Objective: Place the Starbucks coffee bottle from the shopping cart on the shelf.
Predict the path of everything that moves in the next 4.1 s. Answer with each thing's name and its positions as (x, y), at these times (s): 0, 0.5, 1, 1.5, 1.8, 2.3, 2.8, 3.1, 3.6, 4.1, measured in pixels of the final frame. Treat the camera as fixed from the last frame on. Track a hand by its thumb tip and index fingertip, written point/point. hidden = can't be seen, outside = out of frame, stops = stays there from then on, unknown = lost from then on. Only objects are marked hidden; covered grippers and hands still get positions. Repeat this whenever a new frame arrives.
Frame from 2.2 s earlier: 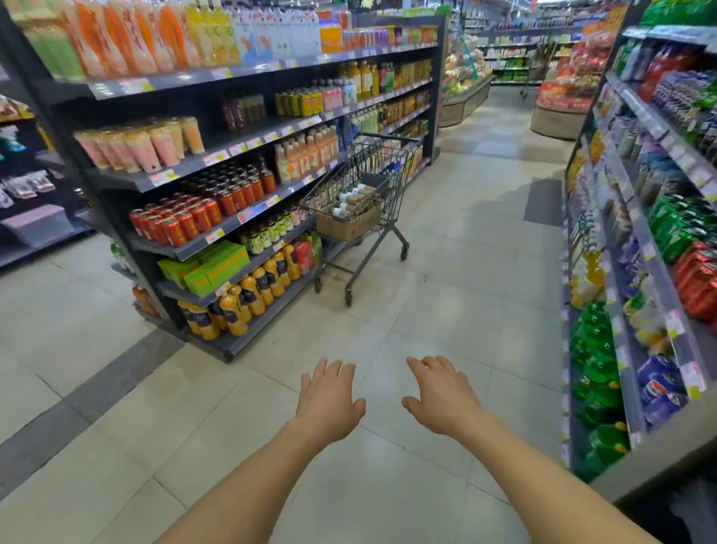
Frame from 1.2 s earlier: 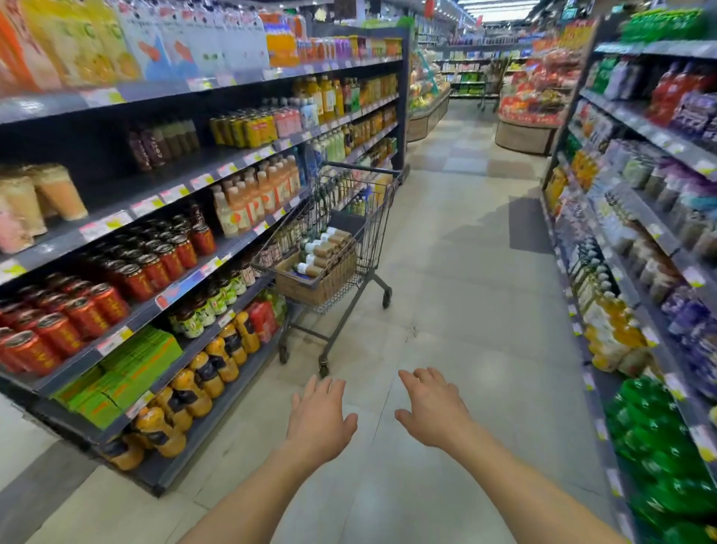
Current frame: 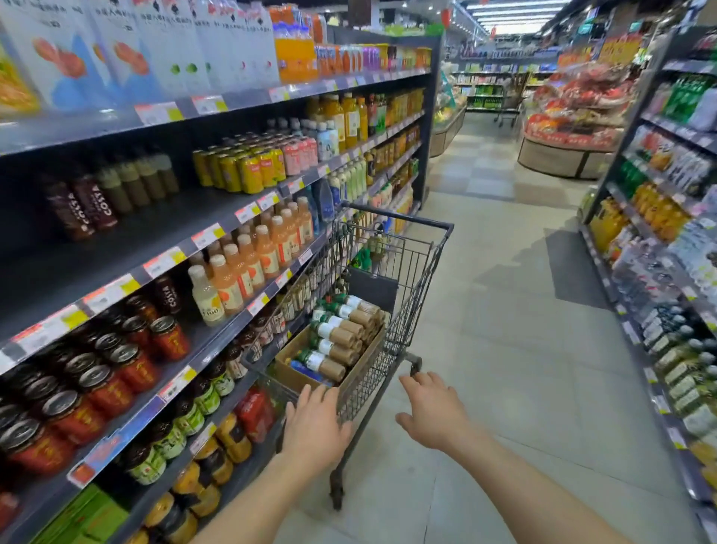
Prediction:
Starbucks coffee bottle with green cap: hidden hidden hidden (330, 330) (330, 330) (329, 326) (331, 329) (328, 317) (296, 281) (246, 236)
Starbucks coffee bottle with green cap: hidden hidden hidden (353, 299) (353, 299) (357, 297) (358, 303) (352, 291) (313, 258) (273, 216)
left hand: (348, 415)/(335, 380) (345, 343)/(332, 330) (334, 319)/(319, 309) (330, 315)/(318, 305) (339, 310)/(328, 311) (346, 317)/(335, 328) (346, 325)/(344, 330) (345, 315)/(334, 319) (318, 284)/(301, 287) (270, 246)/(248, 242)
right hand: (398, 410)/(402, 376) (377, 330)/(377, 310) (349, 303)/(348, 291) (344, 297)/(344, 290) (352, 289)/(350, 284) (358, 296)/(363, 299) (363, 310)/(366, 308) (356, 300)/(360, 296) (320, 273)/(321, 266) (278, 235)/(277, 223)

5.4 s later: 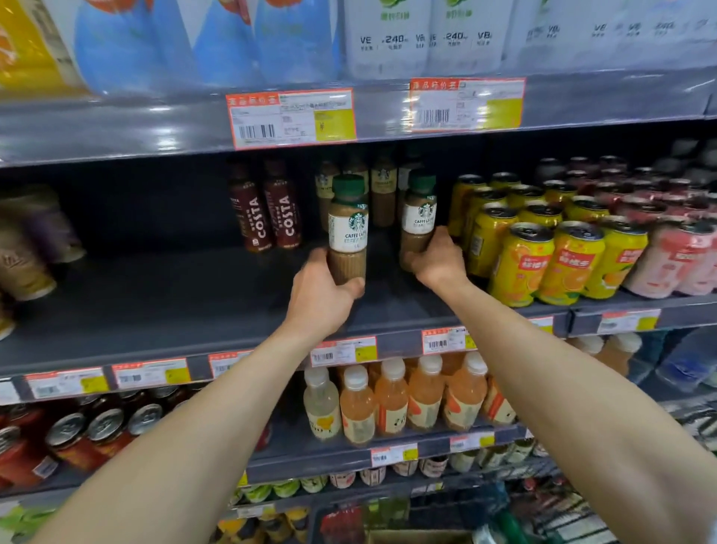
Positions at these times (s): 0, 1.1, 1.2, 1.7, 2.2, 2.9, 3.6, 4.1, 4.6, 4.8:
Starbucks coffee bottle with green cap: (348, 230) (378, 209) (384, 205) (382, 196) stops
Starbucks coffee bottle with green cap: (418, 219) (418, 193) stops
Starbucks coffee bottle with green cap: outside outside outside outside outside outside outside outside (422, 504) (391, 433)
Starbucks coffee bottle with green cap: outside outside outside outside outside outside outside outside (474, 540) (441, 468)
left hand: (363, 278)/(338, 251) (386, 244)/(369, 222) (389, 238)/(374, 217) (390, 227)/(373, 206) (380, 229)/(370, 208) (430, 531)/(427, 509) outside outside outside/(415, 509) (402, 506)/(382, 436)
right hand: (404, 251)/(427, 238) (398, 280)/(410, 271) (401, 296)/(413, 290) (416, 297)/(420, 305) (415, 298)/(419, 305) (478, 497)/(478, 478) outside outside outside (412, 507)/(440, 483)

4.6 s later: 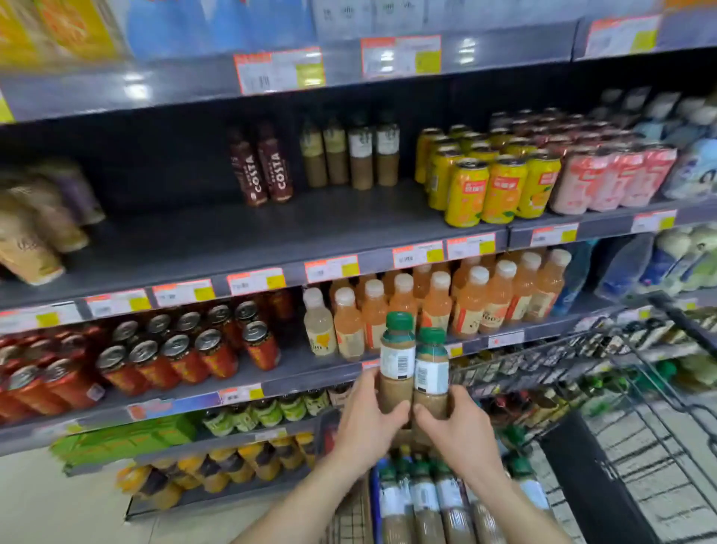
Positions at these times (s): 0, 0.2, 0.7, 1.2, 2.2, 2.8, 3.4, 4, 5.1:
Starbucks coffee bottle with green cap: (397, 365) (364, 306) (323, 176) (315, 176) (315, 158) stops
Starbucks coffee bottle with green cap: (431, 378) (397, 322) (375, 180) (390, 178) (389, 177) (341, 163) (338, 157) stops
left hand: (409, 404)/(391, 368) (378, 348)/(363, 308) (334, 214)/(318, 191) (329, 209)/(307, 192) (327, 189)/(312, 178) (345, 255)/(329, 235) (345, 254)/(330, 236) (341, 259)/(334, 234) (478, 529)/(468, 524)
right hand: (414, 410)/(432, 404) (386, 350)/(404, 336) (370, 221)/(387, 203) (382, 216)/(399, 205) (381, 218)/(398, 203) (336, 184)/(351, 182) (340, 190)/(358, 189) (350, 213)/(359, 209) (539, 507)/(545, 506)

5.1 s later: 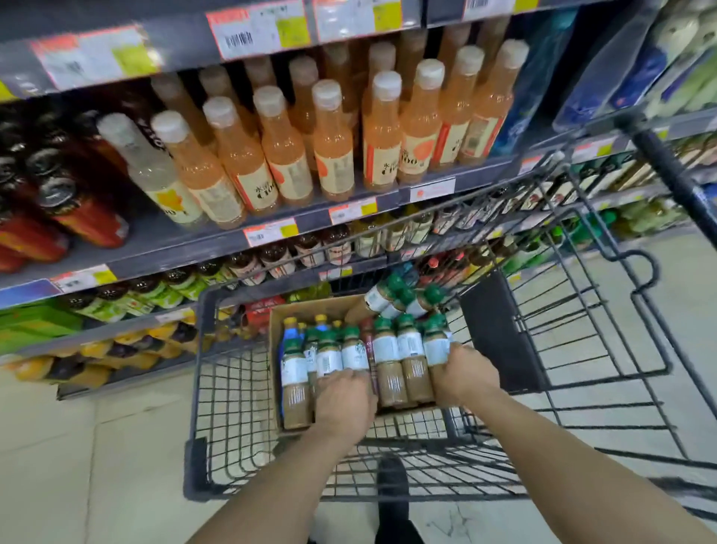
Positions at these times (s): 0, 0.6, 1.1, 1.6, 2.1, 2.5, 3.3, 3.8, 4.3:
Starbucks coffee bottle with green cap: (388, 361) (387, 353) (384, 348) (305, 283) (12, 99) outside outside outside outside
Starbucks coffee bottle with green cap: (438, 354) (439, 360) (437, 357) (362, 282) (138, 80) outside outside outside outside
left hand: (372, 391)/(364, 387) (407, 374)/(372, 361) (396, 371)/(377, 359) (325, 324)/(303, 284) (77, 196)/(9, 99) outside outside outside outside
right hand: (440, 365)/(447, 362) (432, 367)/(451, 365) (430, 365)/(449, 361) (349, 312)/(373, 297) (119, 123)/(171, 61) outside outside outside outside

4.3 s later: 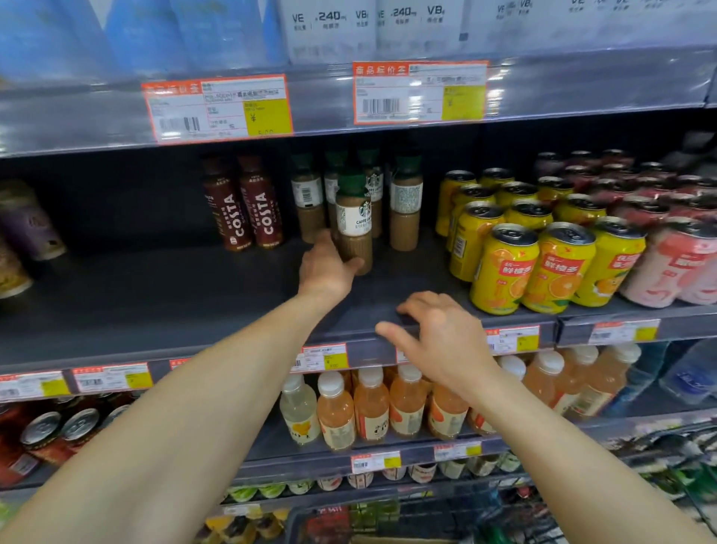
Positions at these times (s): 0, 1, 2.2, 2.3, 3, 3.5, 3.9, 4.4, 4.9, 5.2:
Starbucks coffee bottle with green cap: (354, 222) (369, 206) hidden hidden hidden (365, 200) stops
Starbucks coffee bottle with green cap: outside outside outside outside outside outside (315, 476) (302, 230) (307, 223) (307, 212)
Starbucks coffee bottle with green cap: outside outside outside outside outside outside (391, 496) (376, 327) (382, 262) (375, 259)
left hand: (359, 258)/(337, 240) (374, 252)/(356, 234) outside outside outside outside outside/(300, 469) (311, 274)/(291, 245) (323, 266)/(293, 242) (322, 253)/(298, 242)
right hand: (380, 326)/(402, 312) (379, 344)/(401, 313) outside outside outside outside outside/(393, 512) (346, 379)/(379, 348) (356, 311)/(388, 279) (355, 299)/(382, 274)

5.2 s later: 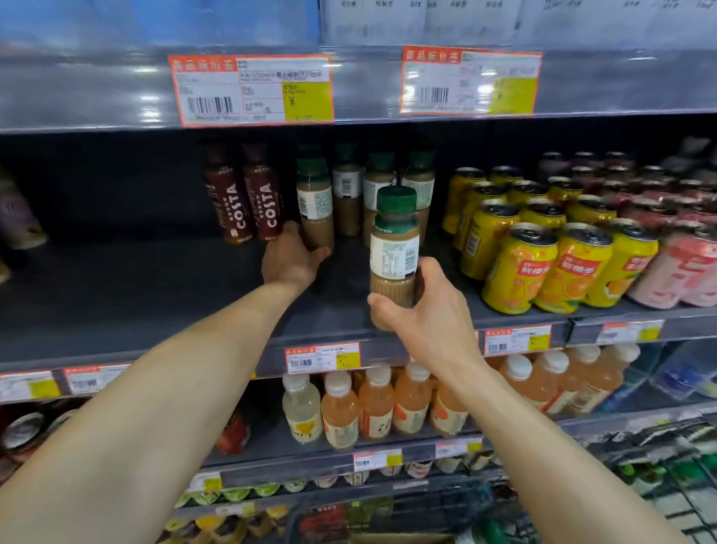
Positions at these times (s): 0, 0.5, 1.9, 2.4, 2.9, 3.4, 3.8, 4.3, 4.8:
Starbucks coffee bottle with green cap: (393, 256) (376, 249) (348, 204) stops
left hand: (329, 248)/(304, 236) (326, 244)/(297, 228) (343, 337)/(310, 311) (331, 492)/(322, 447) outside outside outside outside outside
right hand: (373, 297)/(401, 272) (357, 284)/(384, 261) (338, 252)/(363, 256) (396, 394)/(405, 365) outside outside outside outside outside

